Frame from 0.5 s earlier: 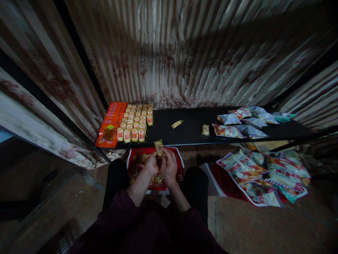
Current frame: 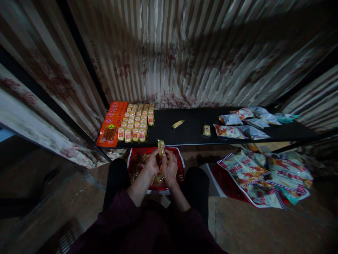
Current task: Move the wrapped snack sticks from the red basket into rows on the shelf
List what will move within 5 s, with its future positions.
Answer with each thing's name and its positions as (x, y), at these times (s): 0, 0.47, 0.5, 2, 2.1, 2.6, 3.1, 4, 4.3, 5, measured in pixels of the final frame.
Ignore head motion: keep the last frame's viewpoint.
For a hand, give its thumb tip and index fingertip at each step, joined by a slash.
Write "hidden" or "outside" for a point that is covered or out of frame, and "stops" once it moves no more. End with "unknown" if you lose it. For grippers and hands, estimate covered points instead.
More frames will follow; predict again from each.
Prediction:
yellow wrapped snack with red label: (161, 148) (161, 147) (161, 147) (153, 133) (154, 132) (154, 129) (153, 125) (151, 122) stops
right hand: (165, 155)/(164, 151) (162, 154)/(162, 150) (162, 153)/(162, 150) (156, 139)/(155, 137) (156, 138)/(156, 136) (156, 133)/(156, 132) (155, 130)/(155, 128) (155, 128)/(154, 126) (155, 127)/(155, 124) (155, 127)/(154, 123)

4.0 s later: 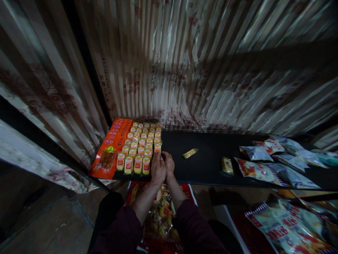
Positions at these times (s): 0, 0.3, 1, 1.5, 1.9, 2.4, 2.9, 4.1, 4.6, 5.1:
left hand: (161, 158)/(161, 153) (161, 157)/(160, 152) (161, 156)/(160, 150) (161, 157)/(159, 150) (163, 157)/(161, 151) (167, 165)/(166, 159) (167, 188)/(168, 179) (147, 240)/(148, 236) (148, 234)/(150, 235) (150, 229)/(151, 230)
right hand: (162, 157)/(160, 154) (161, 156)/(161, 150) (161, 155)/(160, 148) (161, 156)/(160, 148) (163, 157)/(161, 150) (167, 164)/(164, 157) (169, 183)/(164, 173) (158, 235)/(153, 228) (158, 234)/(155, 229) (163, 233)/(158, 226)

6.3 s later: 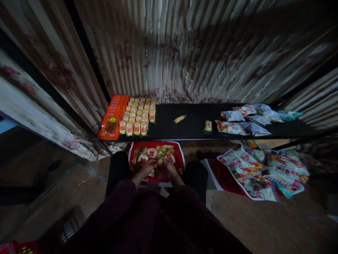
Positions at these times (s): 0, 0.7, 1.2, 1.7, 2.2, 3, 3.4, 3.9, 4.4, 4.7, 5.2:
yellow wrapped snack with red label: (160, 162) (159, 163) (158, 162) (157, 162) (158, 161) (160, 152) (161, 149) (161, 145) (160, 144) (160, 143) (159, 140)
left hand: (157, 166)/(158, 161) (156, 167)/(157, 162) (154, 167)/(155, 161) (154, 160)/(154, 156) (155, 157)/(156, 154) (158, 153)/(158, 148) (158, 151)/(159, 149) (160, 148)/(161, 147) (159, 147)/(160, 144) (158, 147)/(159, 144) (159, 144)/(158, 143)
right hand: (162, 158)/(163, 160) (162, 160)/(162, 159) (162, 161)/(163, 160) (162, 161)/(160, 161) (161, 163)/(161, 158) (164, 155)/(165, 151) (164, 153)/(165, 149) (163, 150)/(163, 145) (165, 148)/(166, 142) (165, 148)/(166, 143) (162, 145)/(164, 141)

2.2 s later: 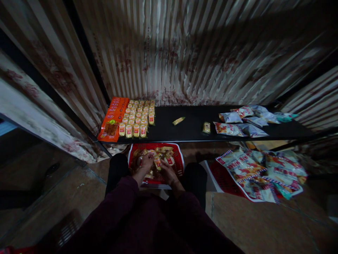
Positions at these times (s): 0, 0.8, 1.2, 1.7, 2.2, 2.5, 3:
yellow wrapped snack with red label: (157, 163) (159, 153) (160, 150) (160, 146) (159, 145) (159, 144) (158, 141)
left hand: (154, 158)/(155, 155) (157, 154)/(157, 150) (157, 153)/(158, 151) (159, 150)/(160, 148) (158, 148)/(159, 145) (157, 149)/(158, 146) (157, 145)/(157, 145)
right hand: (160, 164)/(160, 160) (163, 156)/(164, 153) (163, 155)/(164, 150) (162, 151)/(162, 147) (164, 150)/(164, 144) (163, 149)/(165, 144) (161, 146)/(162, 142)

